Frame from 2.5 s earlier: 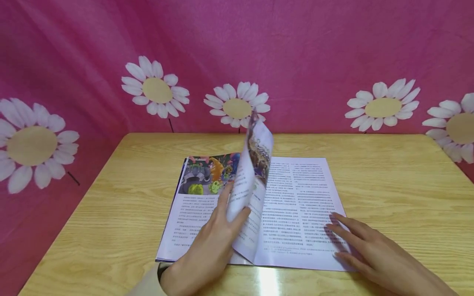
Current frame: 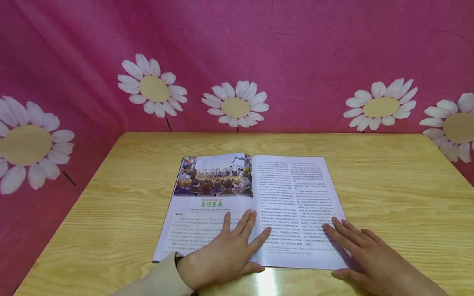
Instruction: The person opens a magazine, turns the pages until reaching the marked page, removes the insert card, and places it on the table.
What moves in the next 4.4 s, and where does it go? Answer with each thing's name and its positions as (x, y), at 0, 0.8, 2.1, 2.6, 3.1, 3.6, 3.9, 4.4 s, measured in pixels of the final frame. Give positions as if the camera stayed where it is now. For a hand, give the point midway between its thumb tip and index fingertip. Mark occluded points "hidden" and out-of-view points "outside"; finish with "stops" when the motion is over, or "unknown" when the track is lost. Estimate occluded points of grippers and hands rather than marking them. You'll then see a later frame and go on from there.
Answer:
left hand: (270, 244) (283, 248) (288, 246) unknown
right hand: (325, 246) (334, 239) (330, 232) (333, 231) (332, 233) stops

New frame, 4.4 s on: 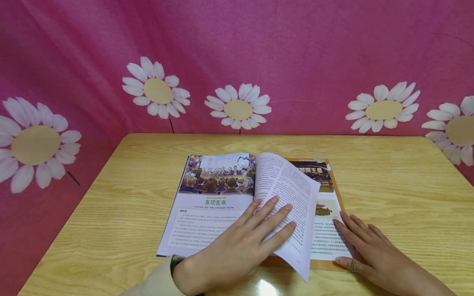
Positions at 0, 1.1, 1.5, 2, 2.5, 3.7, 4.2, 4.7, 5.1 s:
left hand: (283, 232) (271, 221) (263, 213) (251, 215) (248, 216) (220, 217) (211, 219) (202, 223) (197, 225)

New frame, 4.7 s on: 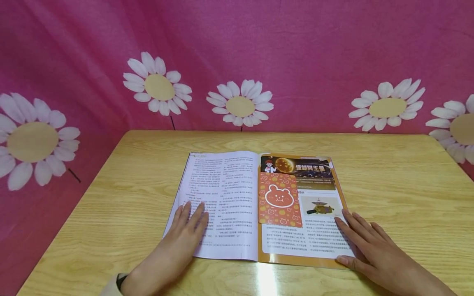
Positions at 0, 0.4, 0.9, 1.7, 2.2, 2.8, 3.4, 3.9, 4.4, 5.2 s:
left hand: (203, 221) (199, 223) (196, 223) (198, 223) (208, 224) (238, 223) (241, 224) unknown

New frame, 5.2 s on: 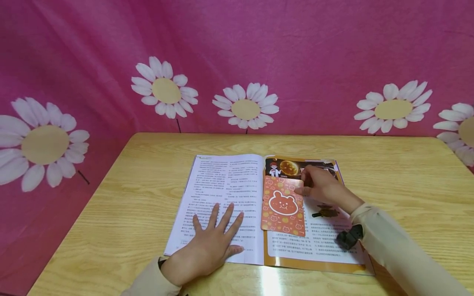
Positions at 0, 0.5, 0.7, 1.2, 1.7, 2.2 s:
orange bear card: (284, 205) (291, 201) (300, 199) (332, 194) (373, 214) (398, 230)
right hand: (300, 184) (315, 177) (324, 178) (362, 178) (396, 185) (405, 195)

